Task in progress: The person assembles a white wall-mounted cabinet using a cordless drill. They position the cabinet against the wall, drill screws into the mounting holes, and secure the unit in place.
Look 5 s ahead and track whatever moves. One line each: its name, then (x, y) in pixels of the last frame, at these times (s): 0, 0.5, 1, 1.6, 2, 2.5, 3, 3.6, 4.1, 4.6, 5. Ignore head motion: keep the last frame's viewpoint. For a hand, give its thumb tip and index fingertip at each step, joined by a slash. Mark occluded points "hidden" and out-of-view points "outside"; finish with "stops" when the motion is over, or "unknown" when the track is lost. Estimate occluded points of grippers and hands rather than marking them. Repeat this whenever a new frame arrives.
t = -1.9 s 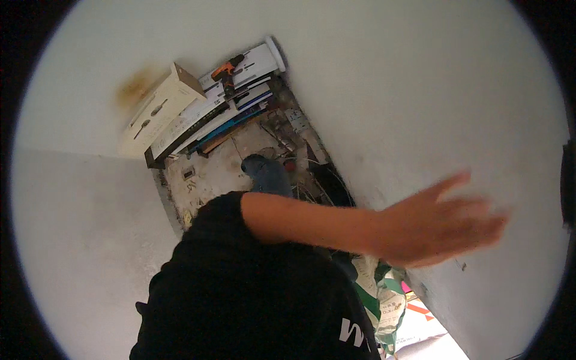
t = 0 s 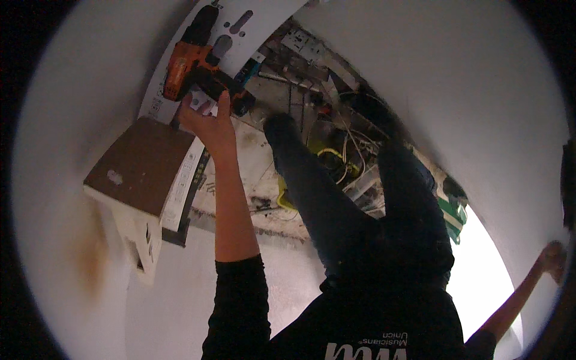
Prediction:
orange and black cordless drill: (195, 68) (195, 68) (195, 68) (182, 83) (191, 74) (205, 56) (290, 133) (310, 169) (297, 178) (274, 173) (267, 177)
cream lock display stand: (137, 211) (137, 211) (137, 211) (137, 218) (151, 196) (149, 205) (174, 290) (221, 260) (206, 231) (213, 249) (207, 227)
left hand: (226, 91)/(190, 93) (231, 138)/(205, 128) (226, 189)/(206, 171) (156, 271)/(136, 268) (158, 247)/(131, 238) (156, 238)/(137, 236) (195, 297)/(178, 294) (235, 255)/(227, 254) (224, 229)/(221, 230) (215, 218)/(214, 217) (205, 207)/(200, 207)

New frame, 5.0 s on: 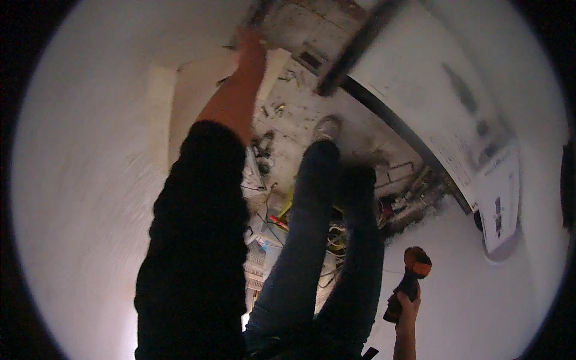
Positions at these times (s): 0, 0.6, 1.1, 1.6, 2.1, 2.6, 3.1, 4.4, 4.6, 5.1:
orange and black cordless drill: (412, 274) (416, 311) (391, 342) (386, 338) (420, 311) (462, 283) (451, 293) (448, 296) (449, 290) (454, 288)
white lock display stand with oval base: (499, 202) (499, 202) (487, 194) (496, 234) (496, 219) (487, 236) (462, 240) (425, 158) (390, 168) (283, 148)
left hand: (251, 53)/(248, 42) (379, 188)/(393, 182) (481, 110)/(456, 99) (520, 153)/(509, 162) (501, 157)/(496, 169) (499, 186)/(489, 193) (489, 217)/(474, 224) (436, 208)/(417, 189) (395, 229)/(388, 203) (254, 204)/(236, 183)
right hand: (400, 294)/(410, 278) (400, 334)/(392, 317) (362, 353)/(366, 337) (369, 346)/(369, 331) (413, 321)/(426, 302) (456, 295)/(467, 272) (446, 300)/(452, 275) (442, 304)/(443, 281) (444, 298)/(444, 274) (448, 297)/(445, 274)

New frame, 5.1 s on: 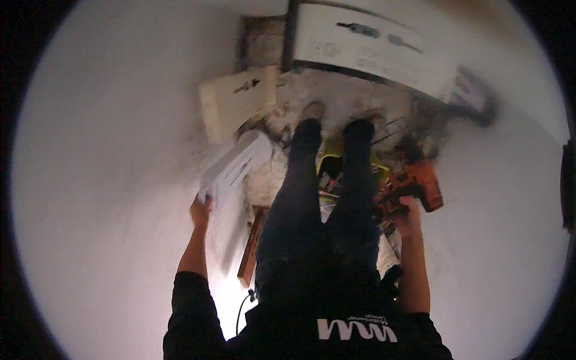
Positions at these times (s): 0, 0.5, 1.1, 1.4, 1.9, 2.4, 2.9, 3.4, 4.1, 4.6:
orange and black cordless drill: (416, 184) (406, 179) (405, 191) (415, 201) (394, 187) (412, 150) (413, 139) (414, 134) (421, 151) (485, 210)
white lock display stand with oval base: (234, 166) (234, 163) (248, 172) stops
metal mortise lock body: (443, 119) (443, 119) (443, 119) (443, 119) (443, 119) (443, 119) (443, 119) (446, 126) (453, 236) (390, 306)
left hand: (211, 197)/(204, 193) (205, 204)/(189, 193) (260, 126)/(249, 107) (257, 18)/(242, 7) (389, 193)/(384, 176) (413, 161)/(405, 161) (416, 154)/(410, 155) (416, 148)/(412, 150) (416, 157)/(407, 159) (480, 213)/(477, 206)
right hand: (402, 199)/(395, 177) (390, 197)/(384, 176) (389, 207)/(381, 189) (403, 214)/(393, 200) (385, 190)/(390, 187) (423, 182)/(421, 175) (424, 137)/(425, 136) (437, 137)/(437, 137) (427, 261)/(428, 254) (374, 311)/(375, 305)

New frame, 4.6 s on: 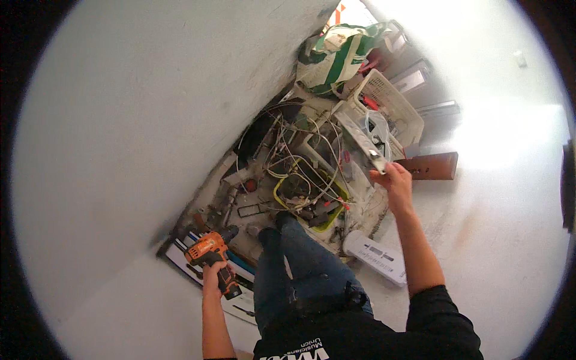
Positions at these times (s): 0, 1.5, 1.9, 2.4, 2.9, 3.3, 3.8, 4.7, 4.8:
orange and black cordless drill: (211, 251) (219, 52) (213, 75) (226, 101) (222, 41) (262, 191) (294, 282) (300, 258) (301, 259)
FIRM lock display stand with black base: (236, 301) (236, 301) (236, 301) (236, 301) (236, 301) (236, 301) (236, 301) (259, 284) (260, 285)
metal mortise lock body: (362, 140) (345, 41) (323, 72) hidden hidden hidden hidden hidden hidden
green and white woven sack: (340, 56) (342, 49) (338, 63) (343, 80) (332, 88) stops
left hand: (222, 262)/(224, 261) (222, 60)/(205, 57) (215, 55)/(187, 57) (222, 52)/(185, 57) (226, 52)/(204, 44) (281, 212)/(264, 209) (311, 299)/(292, 294) (300, 319)/(305, 322) (300, 319)/(304, 323)
right hand: (386, 164)/(379, 165) (363, 39)/(362, 39) (337, 72)/(337, 73) (333, 89)/(336, 89) (328, 179)/(326, 175) (314, 231)/(301, 218) (289, 288)/(287, 287) (304, 264)/(305, 263) (306, 266)/(307, 266)

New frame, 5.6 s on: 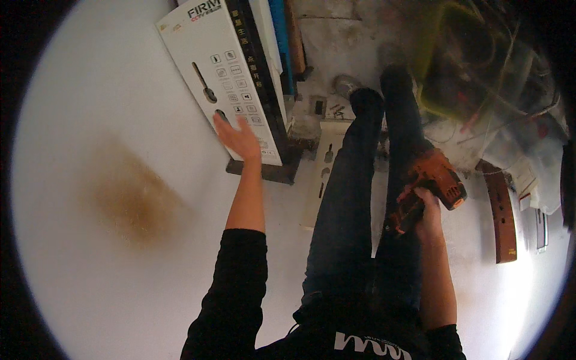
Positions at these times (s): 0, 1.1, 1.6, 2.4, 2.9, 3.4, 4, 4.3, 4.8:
orange and black cordless drill: (430, 180) (387, 129) (282, 22) (292, 20) (219, 21) (214, 47) (209, 199) (138, 253) (129, 242)
FIRM lock display stand with black base: (227, 81) (271, 83) (245, 83) (235, 107) (209, 99) (218, 96) (199, 106) (208, 95) (209, 96)
left hand: (244, 117)/(218, 118) (244, 159)/(250, 164) (243, 164)/(246, 169) (245, 220)/(247, 222) (241, 192)/(245, 195) (247, 191)/(251, 188) (231, 166)/(203, 171) (230, 151)/(212, 150) (230, 149)/(210, 152)
right hand: (418, 190)/(412, 181) (376, 152)/(377, 129) (273, 28)/(268, 24) (280, 6)/(274, 4) (202, 10)/(197, 12) (231, 78)/(243, 72) (253, 223)/(249, 205) (213, 238)/(194, 199) (188, 256)/(186, 196)

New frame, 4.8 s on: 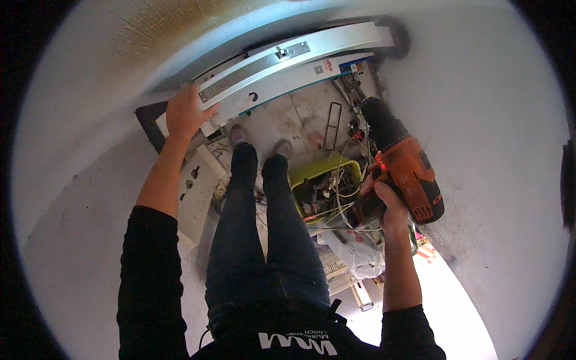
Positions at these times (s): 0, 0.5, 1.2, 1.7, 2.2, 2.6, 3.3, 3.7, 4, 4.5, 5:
orange and black cordless drill: (403, 172) (411, 156) (363, 60) (363, 57) (362, 55) (353, 41) (354, 42) (356, 40) (358, 43) (362, 47) (361, 50)
FIRM lock display stand with black base: (261, 69) (260, 69) (256, 71) (255, 71) (255, 71) (253, 67) (256, 69) (256, 72) (257, 71) (256, 72) (249, 74)
left hand: (215, 106)/(197, 85) (214, 105)/(198, 88) (217, 103)/(201, 85) (218, 102)/(201, 84) (219, 101)/(201, 84) (219, 101)/(201, 84) (220, 101)/(201, 84) (221, 103)/(201, 86) (221, 101)/(202, 86) (220, 103)/(201, 83) (283, 70)/(275, 50)
right hand: (376, 185)/(374, 166) (389, 168)/(385, 153) (354, 83)/(355, 78) (352, 80)/(353, 74) (351, 77)/(354, 75) (344, 69)/(344, 65) (347, 68)/(350, 66) (350, 68)/(352, 67) (350, 70)/(354, 68) (352, 70)/(354, 69) (347, 74)/(345, 68)

